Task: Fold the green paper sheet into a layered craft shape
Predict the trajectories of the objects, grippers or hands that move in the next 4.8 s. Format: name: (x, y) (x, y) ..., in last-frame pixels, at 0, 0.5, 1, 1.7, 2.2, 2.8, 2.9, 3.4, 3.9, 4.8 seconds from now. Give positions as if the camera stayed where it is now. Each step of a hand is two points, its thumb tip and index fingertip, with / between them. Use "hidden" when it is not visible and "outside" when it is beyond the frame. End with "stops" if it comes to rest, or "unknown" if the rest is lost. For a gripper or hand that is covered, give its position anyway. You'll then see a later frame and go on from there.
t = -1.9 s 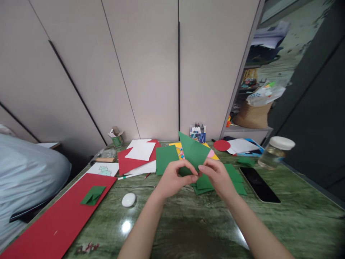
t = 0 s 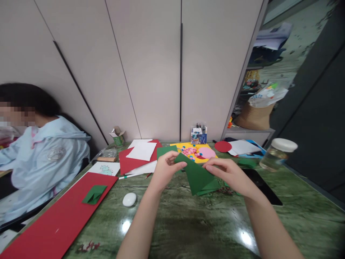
creased green paper sheet: (197, 173) (200, 177) (201, 178) (197, 183) (199, 189) (198, 185) (197, 186) (191, 181) (191, 181) (196, 181)
left hand: (187, 163)/(183, 158) (191, 168)/(185, 163) (195, 170)/(192, 166) (188, 165)/(190, 159) (189, 167)/(191, 168) (193, 171)/(196, 166) (194, 170)/(194, 162) (188, 167)/(187, 162) (187, 166)/(187, 162) (191, 167)/(192, 164)
right hand: (206, 166)/(203, 171) (203, 170)/(200, 171) (201, 168)/(199, 171) (202, 166)/(202, 170) (201, 164)/(202, 171) (200, 166)/(199, 170) (199, 167)/(199, 171) (206, 168)/(206, 172) (212, 169)/(211, 173) (203, 166)/(202, 169)

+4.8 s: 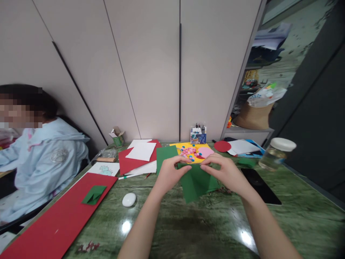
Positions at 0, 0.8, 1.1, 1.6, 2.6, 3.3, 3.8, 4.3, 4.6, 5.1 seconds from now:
creased green paper sheet: (195, 181) (197, 184) (198, 183) (199, 182) (187, 177) (194, 183) (200, 185) (200, 184) (202, 180) (193, 184)
left hand: (191, 167)/(192, 164) (186, 171)/(189, 173) (181, 168)/(186, 171) (184, 164)/(186, 161) (183, 166)/(181, 169) (193, 171)/(196, 171) (188, 173)/(191, 175) (182, 172)/(185, 173) (171, 160)/(173, 161) (190, 171)/(191, 172)
right hand: (202, 166)/(201, 169) (204, 170)/(203, 173) (205, 169)/(205, 173) (208, 167)/(207, 171) (213, 166)/(213, 169) (199, 172)/(198, 174) (203, 172)/(204, 175) (205, 170)/(205, 173) (208, 168)/(209, 170) (196, 169)/(193, 169)

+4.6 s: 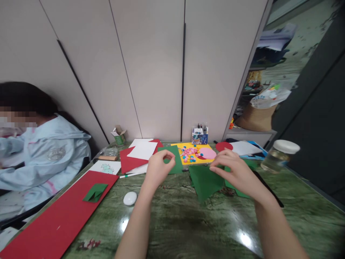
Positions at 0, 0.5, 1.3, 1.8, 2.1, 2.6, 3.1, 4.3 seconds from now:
creased green paper sheet: (205, 181) (196, 184) (193, 178) (195, 179) (196, 183) (201, 180) (199, 179) (191, 175)
left hand: (173, 159)/(176, 160) (193, 171)/(194, 172) (189, 166)/(188, 169) (195, 169)/(197, 169) (195, 172)/(196, 174) (184, 169)/(186, 172) (186, 164)/(188, 164) (188, 166)/(186, 169)
right hand: (212, 168)/(212, 170) (199, 170)/(196, 169) (215, 162)/(213, 162) (204, 170)/(203, 172) (202, 171)/(202, 175) (212, 167)/(211, 169) (210, 167)/(210, 169) (213, 162)/(212, 163)

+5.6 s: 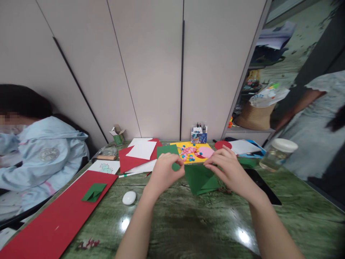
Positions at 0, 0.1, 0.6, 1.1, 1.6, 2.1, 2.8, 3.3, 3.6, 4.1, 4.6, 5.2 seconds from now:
creased green paper sheet: (198, 176) (197, 176) (193, 178) (194, 181) (189, 174) (193, 173) (195, 176) (192, 177) (194, 178) (191, 178) (191, 176) (197, 178)
left hand: (180, 166)/(182, 168) (177, 165)/(179, 166) (189, 169)/(188, 170) (192, 170)/(190, 172) (184, 165)/(183, 167) (189, 164)/(191, 163) (180, 164)/(183, 165) (186, 165)/(186, 159) (189, 167)/(189, 169) (188, 168)/(188, 171) (183, 163)/(184, 165) (187, 170)/(190, 154)
right hand: (209, 165)/(206, 167) (210, 164)/(207, 166) (204, 167)/(202, 168) (202, 170)/(202, 172) (213, 161)/(213, 162) (200, 166)/(201, 168) (206, 163)/(207, 164) (203, 165)/(204, 166) (200, 167)/(197, 166) (203, 169)/(203, 173) (213, 158)/(211, 160) (193, 176)/(185, 162)

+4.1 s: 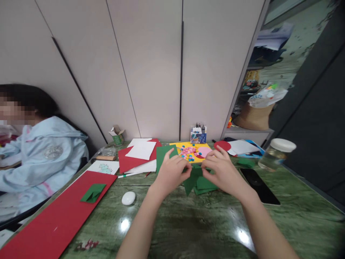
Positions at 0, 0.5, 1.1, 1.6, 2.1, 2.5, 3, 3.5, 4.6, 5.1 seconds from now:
creased green paper sheet: (192, 177) (192, 175) (198, 178) (198, 177) (191, 184) (188, 197) (192, 197) (190, 201) (195, 197) (196, 195)
left hand: (189, 168)/(189, 170) (184, 163)/(185, 164) (188, 169)/(191, 153) (184, 169)/(187, 147) (185, 169)/(186, 171) (191, 177)/(192, 182) (193, 183)/(191, 189) (193, 184)/(190, 191) (195, 177)/(195, 184) (195, 172)/(195, 180)
right hand: (204, 169)/(204, 173) (213, 157)/(211, 160) (193, 175)/(185, 161) (196, 169)/(191, 163) (202, 167)/(196, 153) (196, 174)/(196, 178) (199, 181)/(198, 184) (198, 182)/(199, 186) (199, 173)/(202, 179) (198, 169)/(201, 175)

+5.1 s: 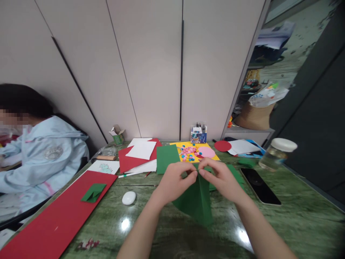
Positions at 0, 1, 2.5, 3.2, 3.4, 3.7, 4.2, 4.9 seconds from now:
creased green paper sheet: (196, 196) (206, 169) (198, 171) (195, 166) (197, 165) (197, 165) (197, 166) (194, 161)
left hand: (196, 172)/(196, 180) (192, 169)/(182, 146) (189, 166)/(193, 160) (188, 164)/(190, 152) (187, 163)/(189, 151) (188, 163)/(189, 150) (189, 163)/(190, 150) (188, 163)/(187, 148)
right hand: (199, 169)/(201, 175) (215, 152)/(214, 155) (211, 154)/(212, 162) (211, 151)/(209, 154) (212, 151)/(210, 154) (214, 151)/(215, 157) (215, 150)/(221, 160) (212, 151)/(216, 160)

